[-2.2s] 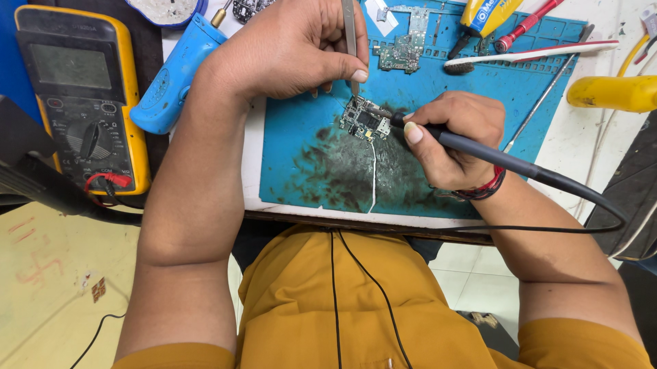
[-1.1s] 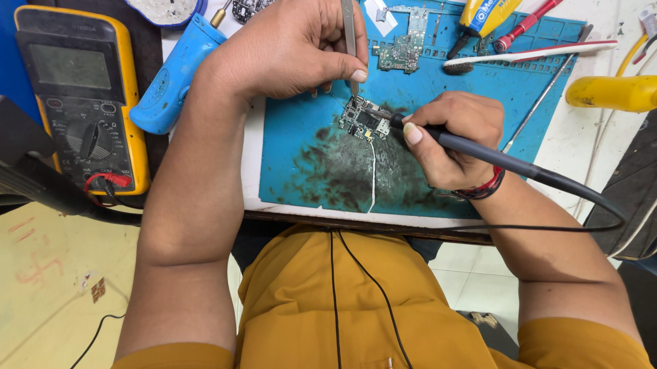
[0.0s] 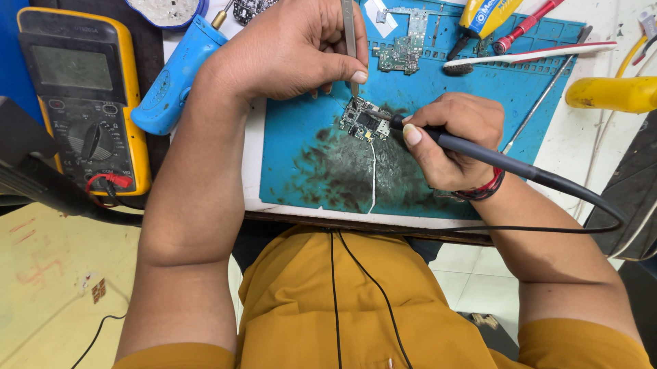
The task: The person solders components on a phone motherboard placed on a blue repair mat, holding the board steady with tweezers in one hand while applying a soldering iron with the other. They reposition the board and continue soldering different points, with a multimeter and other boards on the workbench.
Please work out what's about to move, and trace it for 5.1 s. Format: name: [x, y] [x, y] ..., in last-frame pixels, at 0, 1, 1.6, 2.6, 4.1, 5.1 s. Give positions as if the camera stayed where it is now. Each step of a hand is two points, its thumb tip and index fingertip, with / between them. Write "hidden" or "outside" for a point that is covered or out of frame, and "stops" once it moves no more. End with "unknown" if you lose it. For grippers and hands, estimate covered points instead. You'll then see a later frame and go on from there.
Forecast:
right hand: [408, 125]/[416, 124] [408, 125]/[416, 124] [408, 126]/[416, 125] [409, 125]/[417, 125] [410, 124]/[419, 125] [424, 117]/[429, 117]

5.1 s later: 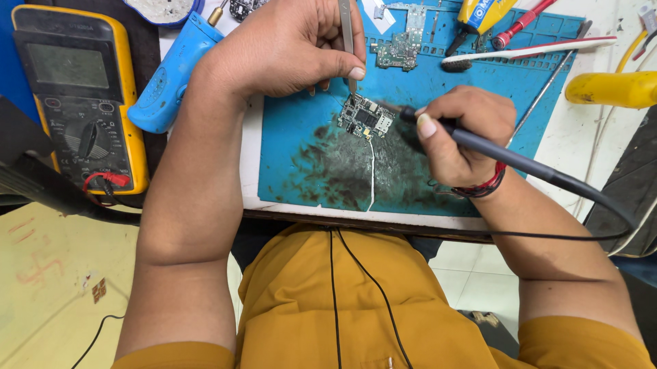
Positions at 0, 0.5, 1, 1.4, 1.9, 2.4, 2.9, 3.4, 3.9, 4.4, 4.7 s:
grey and black soldering iron: [496, 153] [402, 142] [382, 137] [445, 126] [482, 150] stops
metal tweezers: [347, 35] [300, 14] [243, 84] [282, 48] [337, 33] stops
phone motherboard with white wire: [364, 117] [360, 112] stops
left hand: [361, 68]/[358, 65] [315, 29]/[310, 19] [284, 82]/[272, 74] [328, 64]/[315, 52] [360, 55]/[355, 51] stops
right hand: [422, 115]/[427, 115] [385, 135]/[381, 94] [355, 132]/[366, 89] [406, 91]/[421, 72] [414, 116]/[423, 111] [409, 120]/[423, 117] stops

